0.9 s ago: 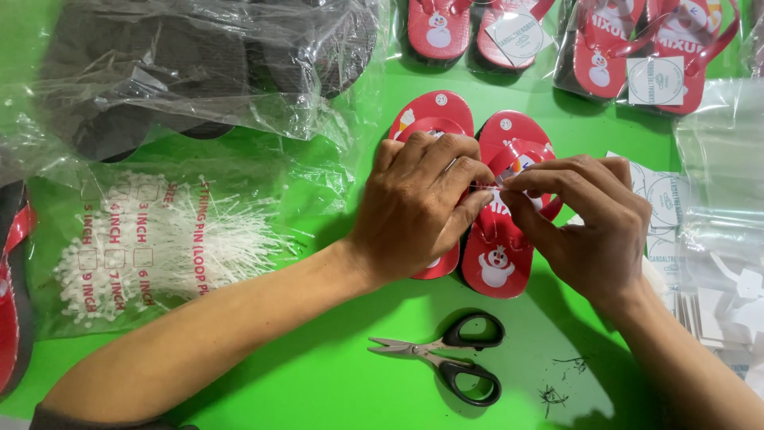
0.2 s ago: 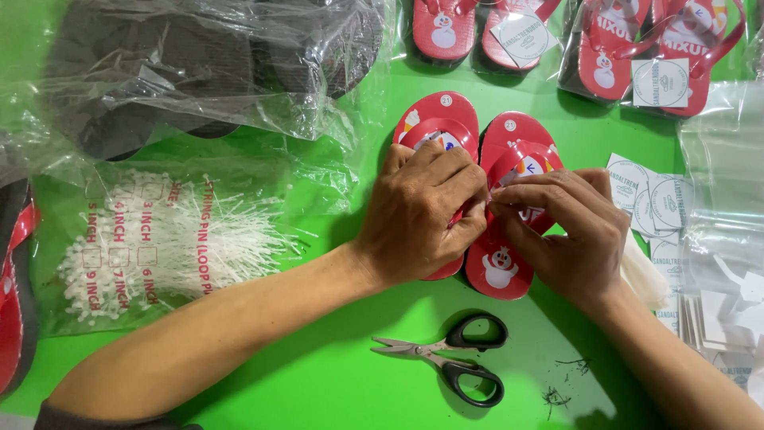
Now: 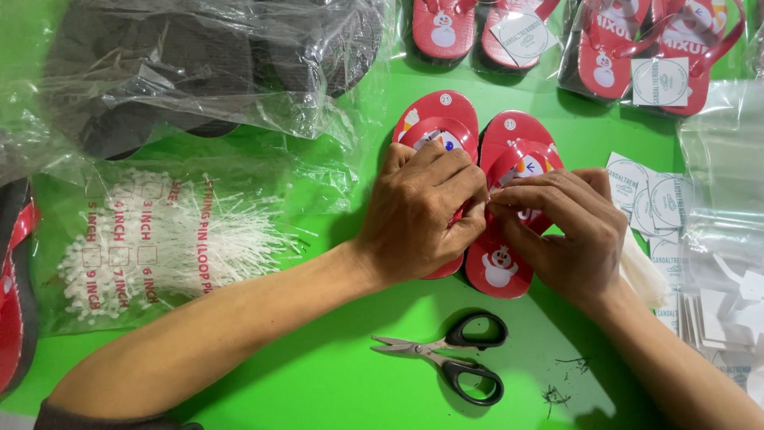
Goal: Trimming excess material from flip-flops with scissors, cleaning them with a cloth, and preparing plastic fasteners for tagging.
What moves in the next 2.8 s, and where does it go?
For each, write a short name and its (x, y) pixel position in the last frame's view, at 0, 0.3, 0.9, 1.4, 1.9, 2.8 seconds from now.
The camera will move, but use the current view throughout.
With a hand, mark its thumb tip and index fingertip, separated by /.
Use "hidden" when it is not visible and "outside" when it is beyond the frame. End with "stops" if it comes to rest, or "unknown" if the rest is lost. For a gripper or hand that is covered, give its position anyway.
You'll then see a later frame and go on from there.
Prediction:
left hand: (474, 194)/(469, 202) (475, 194)/(468, 204) (485, 195)/(478, 197) (450, 198)/(458, 177) (472, 195)/(473, 208) (375, 342)/(364, 318)
right hand: (497, 197)/(498, 201) (493, 198)/(495, 201) (495, 197)/(502, 197) (508, 292)/(509, 275) (466, 379)/(449, 343) (485, 355)/(480, 332)

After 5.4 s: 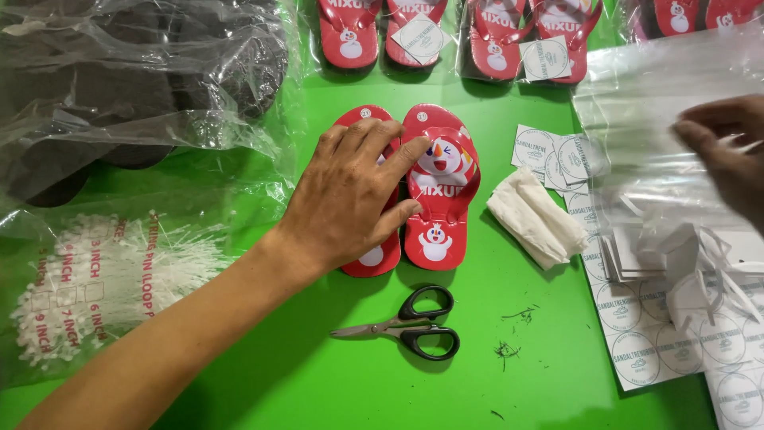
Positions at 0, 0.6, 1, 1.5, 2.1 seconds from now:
white folded cloth: (536, 217) (558, 198) (578, 218) (583, 219) (554, 180)
left hand: (416, 207)/(422, 140) (432, 257)/(447, 151) (477, 275)/(488, 164) (552, 239)/(547, 201) (526, 189)/(513, 184)
right hand: (637, 144)/(645, 134) (584, 204)/(592, 180) (591, 228)/(581, 190) (583, 236)/(607, 170) (551, 241)/(588, 135)

